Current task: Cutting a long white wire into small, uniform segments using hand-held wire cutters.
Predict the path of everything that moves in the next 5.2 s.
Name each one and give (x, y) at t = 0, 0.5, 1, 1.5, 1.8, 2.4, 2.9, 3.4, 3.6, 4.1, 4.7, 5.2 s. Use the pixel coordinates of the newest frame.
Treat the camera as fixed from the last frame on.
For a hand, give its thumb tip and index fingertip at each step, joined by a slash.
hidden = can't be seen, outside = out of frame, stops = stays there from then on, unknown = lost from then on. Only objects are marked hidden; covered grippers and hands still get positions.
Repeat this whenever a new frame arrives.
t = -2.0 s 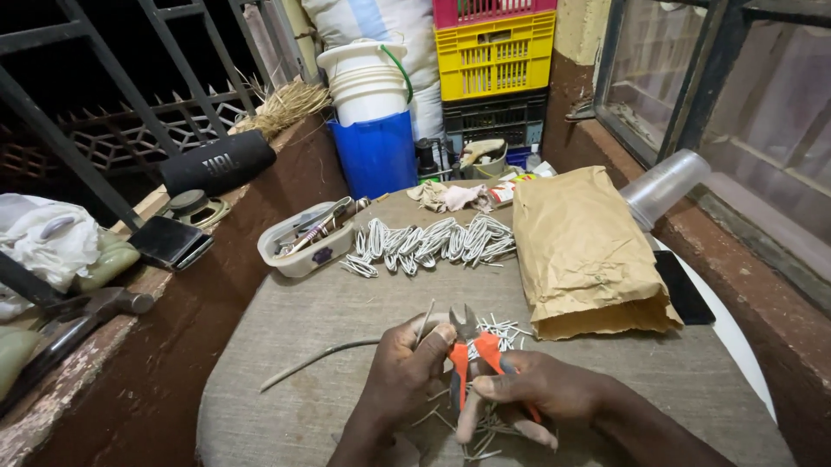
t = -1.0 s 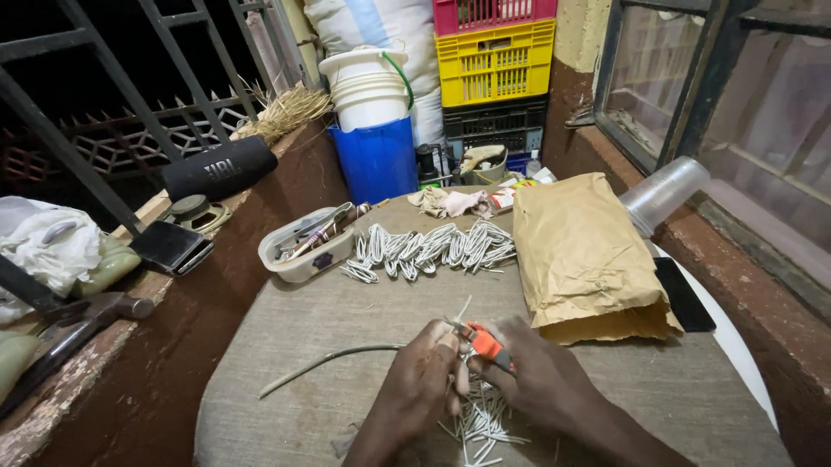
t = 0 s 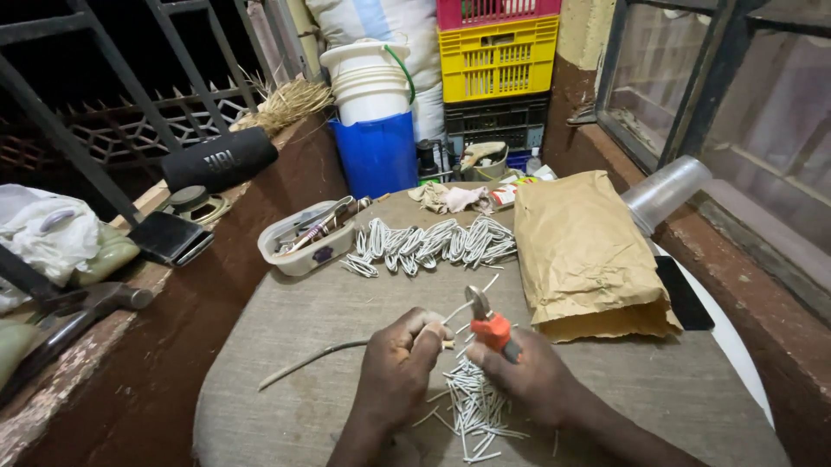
orange-handled wire cutters: (493, 333) (491, 348) (492, 348) (488, 345) (483, 357) (515, 354) (511, 448) stops
long folded white wire: (445, 322) (442, 322) (453, 328) (451, 329) (454, 335) (416, 331) (446, 373) (467, 350) (435, 355) (518, 363) (516, 359) (478, 337)
left hand: (437, 330)/(451, 345) (436, 331)/(461, 334) (449, 335)/(454, 356) (453, 334)/(456, 349) (452, 339)/(462, 343) (438, 316)/(454, 332) (455, 324)/(453, 369) (456, 328)/(461, 375) (417, 307)/(427, 352) (519, 403)/(493, 370) (517, 376)/(482, 365) (483, 347)/(449, 341)
right hand: (468, 351)/(492, 373) (484, 372)/(488, 376) (487, 372)/(479, 324) (470, 362)/(486, 358) (465, 369)/(480, 392) (506, 368)/(528, 392) (502, 396)/(524, 411) (476, 343)/(479, 358) (474, 361)/(482, 376) (524, 320)/(515, 336) (522, 315)/(510, 317) (520, 314)/(506, 298)

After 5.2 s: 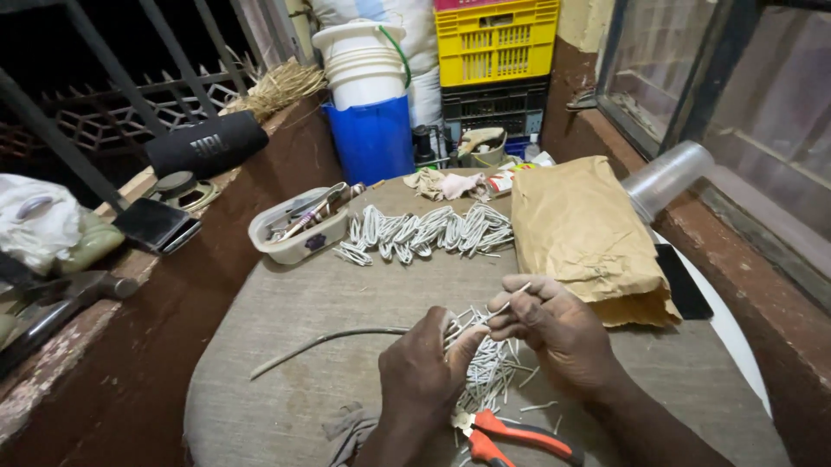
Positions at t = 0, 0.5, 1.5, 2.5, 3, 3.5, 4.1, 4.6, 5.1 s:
long folded white wire: (475, 324) (488, 329) (436, 365) (552, 371) (526, 350) (506, 324) (481, 317) (504, 338) (430, 351)
left hand: (481, 334)/(446, 329) (499, 343)/(474, 334) (412, 302)/(426, 339) (540, 398)/(509, 393) (514, 385)/(502, 376) (489, 343)/(472, 346) (476, 326)/(444, 351) (478, 348)/(451, 388) (359, 290)/(381, 316)
right hand: (518, 301)/(505, 284) (498, 315)/(496, 317) (513, 303)/(493, 323) (581, 251)/(566, 294) (566, 258)/(546, 294) (580, 269)/(551, 287) (557, 282)/(518, 297) (565, 270)/(541, 286) (576, 274)/(544, 286)

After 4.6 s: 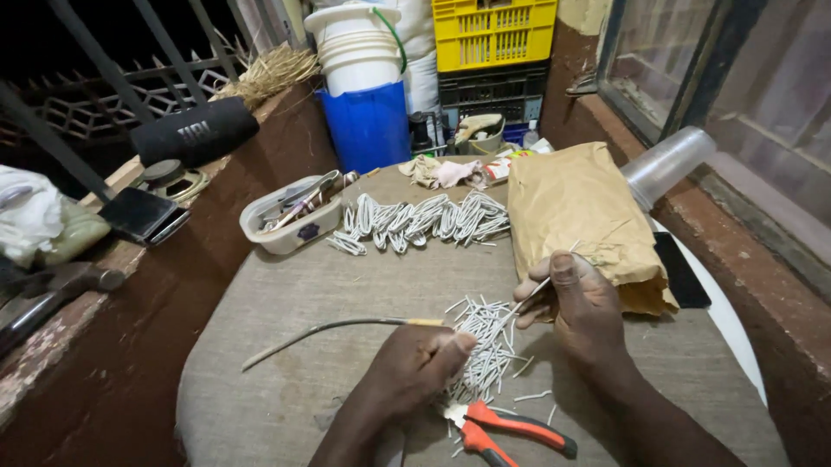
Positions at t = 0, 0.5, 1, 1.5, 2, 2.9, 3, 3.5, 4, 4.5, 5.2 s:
orange-handled wire cutters: (495, 427) (495, 427) (495, 427) (495, 427) (495, 427) (495, 427) (495, 427) (491, 422) (540, 371) (562, 374) (519, 342)
long folded white wire: (496, 327) (421, 340) (527, 352) (478, 303) (499, 318) (458, 315) (442, 311) (344, 364) (339, 376) (335, 391) (327, 406)
left hand: (469, 337)/(442, 377) (348, 278)/(371, 304) (504, 400)/(495, 359) (462, 323)/(420, 328) (487, 338)/(453, 354) (451, 334)/(455, 306) (440, 328)/(443, 302) (455, 318)/(445, 310) (442, 317)/(446, 298) (446, 323)/(448, 315) (454, 320)/(447, 310)
right hand: (559, 257)/(535, 274) (570, 262)/(538, 274) (628, 225)/(596, 239) (654, 230)/(616, 240) (612, 238)/(581, 248) (500, 288)/(481, 291) (493, 310)/(491, 330) (514, 464)/(537, 444) (554, 377)/(547, 388) (555, 426)/(595, 395) (515, 363)/(536, 385)

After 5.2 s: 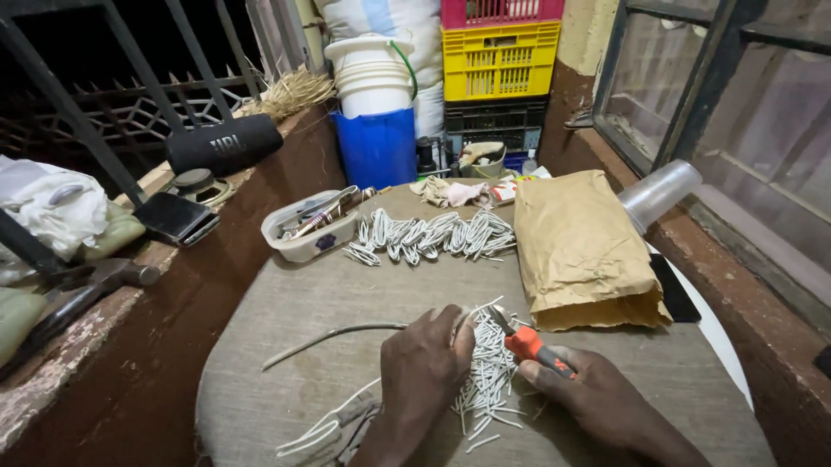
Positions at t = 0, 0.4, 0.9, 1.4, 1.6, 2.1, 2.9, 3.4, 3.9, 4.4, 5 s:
orange-handled wire cutters: (530, 346) (516, 341) (510, 328) (516, 336) (513, 336) (510, 340) (522, 332) (522, 335) (518, 340) (514, 341) (520, 347)
long folded white wire: (348, 405) (346, 418) (341, 414) (353, 387) (364, 386) (367, 400) (447, 329) (482, 323) (470, 311) (472, 322) (480, 322)
left hand: (469, 326)/(461, 318) (475, 328)/(468, 316) (466, 334)/(461, 312) (455, 327)/(460, 326) (461, 318)/(461, 318) (471, 322)/(466, 331) (467, 329)/(456, 318) (485, 332)/(490, 342) (464, 334)/(469, 307) (475, 341)/(482, 310) (481, 331)/(485, 329)
right hand: (525, 368)/(544, 390) (510, 364)/(507, 343) (494, 353)/(507, 360) (509, 348)/(491, 382) (498, 359)/(489, 335) (495, 361)/(500, 311) (501, 349)/(505, 323) (510, 344)/(489, 376) (499, 359)/(505, 312) (497, 357)/(507, 318) (499, 360)/(498, 386)

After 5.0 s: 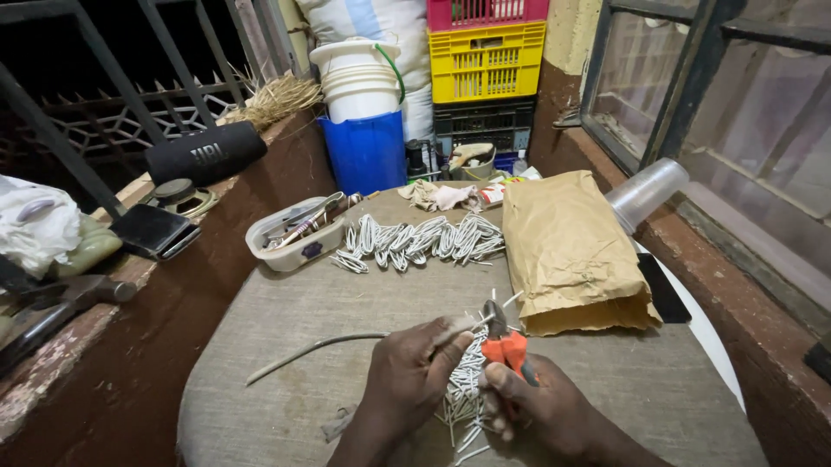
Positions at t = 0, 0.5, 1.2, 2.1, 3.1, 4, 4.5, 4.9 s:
orange-handled wire cutters: (506, 353) (502, 351) (497, 353) (496, 363) (505, 354) (489, 362) (492, 360) (501, 355)
left hand: (466, 339)/(470, 336) (451, 339)/(453, 324) (468, 352)/(466, 354) (446, 339)/(470, 338) (466, 346)/(469, 335) (464, 341)/(453, 356) (463, 339)/(457, 343) (460, 344)/(463, 348)
right hand: (486, 367)/(486, 394) (492, 381)/(473, 351) (487, 371)/(484, 326) (477, 381)/(475, 418) (481, 365)/(490, 335) (476, 396)/(461, 395) (482, 392)/(468, 394) (476, 369)/(471, 382)

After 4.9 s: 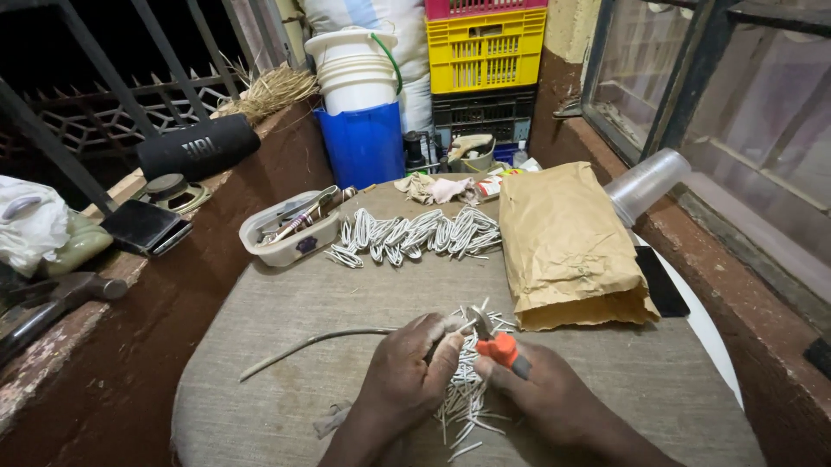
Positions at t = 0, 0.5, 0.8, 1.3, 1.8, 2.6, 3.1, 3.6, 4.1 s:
orange-handled wire cutters: (500, 350) (496, 356) (506, 346) (474, 400) (481, 433) stops
long folded white wire: (457, 330) (453, 329) (444, 318) (441, 323) (458, 329) (424, 346) (499, 351) (460, 312) (459, 311)
left hand: (458, 339)/(461, 342) (455, 340)/(463, 318) (442, 322)/(456, 321) (446, 326)/(447, 336) (466, 336)/(449, 356) (400, 306)/(418, 310) (498, 377)/(481, 375) (452, 328)/(444, 337) (452, 330)/(448, 320)
right hand: (475, 364)/(470, 376) (482, 371)/(470, 393) (494, 371)/(481, 375) (465, 429)/(488, 399) (469, 309)/(483, 338) (495, 293)/(488, 307) (504, 277)/(499, 294) (516, 276)/(498, 287) (494, 288)/(471, 295)

